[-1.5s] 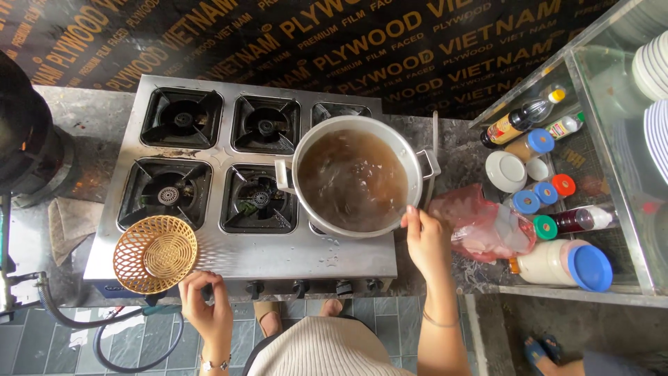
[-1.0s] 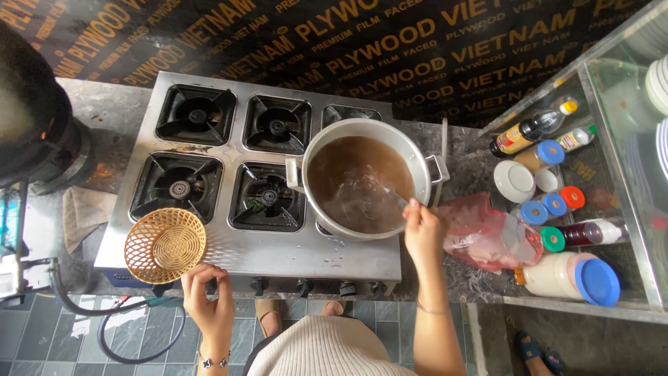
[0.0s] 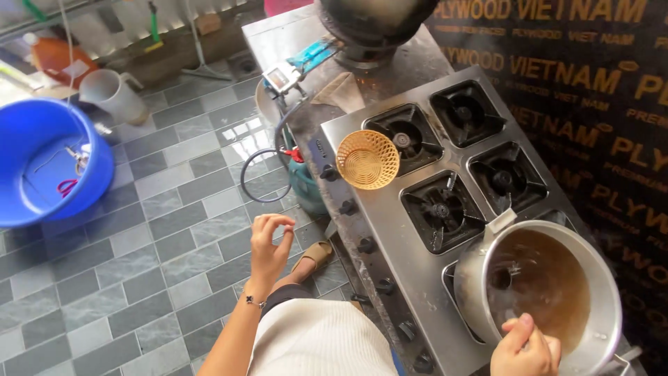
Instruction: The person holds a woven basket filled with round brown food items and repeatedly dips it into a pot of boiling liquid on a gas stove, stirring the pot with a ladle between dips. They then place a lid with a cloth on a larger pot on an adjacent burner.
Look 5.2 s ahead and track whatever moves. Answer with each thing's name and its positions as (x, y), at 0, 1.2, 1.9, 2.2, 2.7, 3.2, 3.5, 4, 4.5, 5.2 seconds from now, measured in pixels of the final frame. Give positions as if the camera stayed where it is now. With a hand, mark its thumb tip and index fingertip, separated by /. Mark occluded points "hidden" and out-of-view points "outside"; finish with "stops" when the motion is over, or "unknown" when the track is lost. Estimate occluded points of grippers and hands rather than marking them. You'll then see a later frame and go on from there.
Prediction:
small woven basket: (367, 160) (367, 160) (354, 170) (371, 283) outside outside outside outside outside outside
metal ladle: (509, 311) (538, 363) (507, 371) outside outside outside outside outside outside outside
left hand: (290, 228)/(290, 223) (348, 213)/(352, 209) (330, 175)/(335, 161) (354, 260)/(364, 255) outside outside outside outside outside outside
right hand: (523, 321)/(504, 333) outside outside outside outside outside outside outside outside outside

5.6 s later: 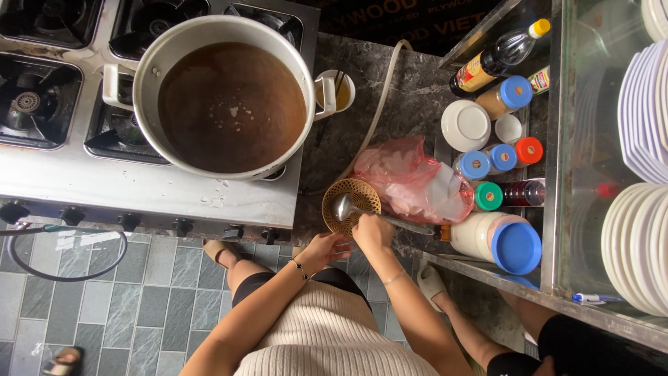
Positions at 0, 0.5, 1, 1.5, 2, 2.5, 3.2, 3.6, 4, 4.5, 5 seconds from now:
left hand: (340, 231)/(347, 236) (337, 233)/(346, 234) (335, 235)/(343, 235) (275, 262)/(291, 246) (144, 232)/(175, 202) (217, 350)/(249, 323) (81, 256)/(86, 250) outside outside outside outside
right hand: (358, 227)/(364, 228) (353, 225)/(361, 224) (342, 227)/(353, 227) (273, 158)/(286, 121) (323, 343)/(355, 330) outside (153, 302)/(158, 323) (80, 255)/(84, 258) outside outside outside

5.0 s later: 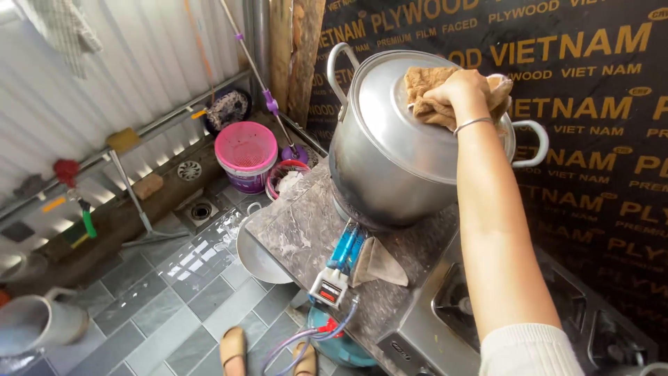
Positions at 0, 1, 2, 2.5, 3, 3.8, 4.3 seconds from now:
brown cloth: (444, 94) (454, 105) (449, 100) stops
left hand: (196, 360)/(189, 347) (162, 230)/(161, 221) (243, 252)/(248, 243) (239, 263)/(244, 254) (264, 280)/(270, 273) (282, 266)/(289, 270) (277, 268)/(286, 289)
right hand: (425, 96)/(456, 80) (444, 108)/(478, 110) (325, 322)/(313, 310) unknown

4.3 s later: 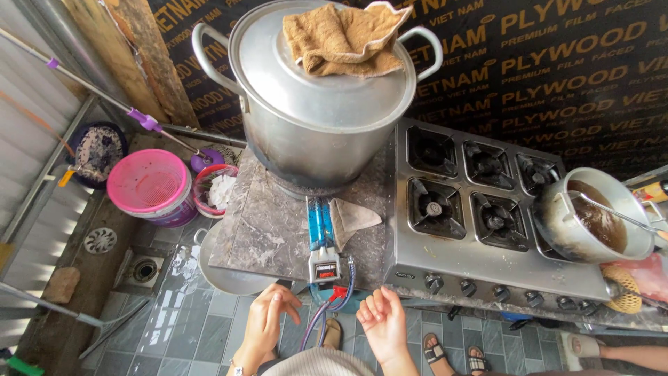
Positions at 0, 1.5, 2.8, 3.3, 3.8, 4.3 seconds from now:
large aluminium pot lid: (324, 65) (324, 65) (324, 65) (329, 69) (347, 3) (362, 26)
brown cloth: (344, 40) (344, 40) (344, 40) (338, 48) outside (386, 0)
left hand: (275, 293)/(294, 304) (276, 308)/(274, 300) (236, 311)/(234, 299) (163, 349)/(163, 338) (141, 372)/(142, 364) (171, 371)/(175, 364)
right hand: (385, 289)/(384, 310) (367, 293)/(369, 311) (393, 119)/(391, 116) (323, 51)/(348, 33) outside outside

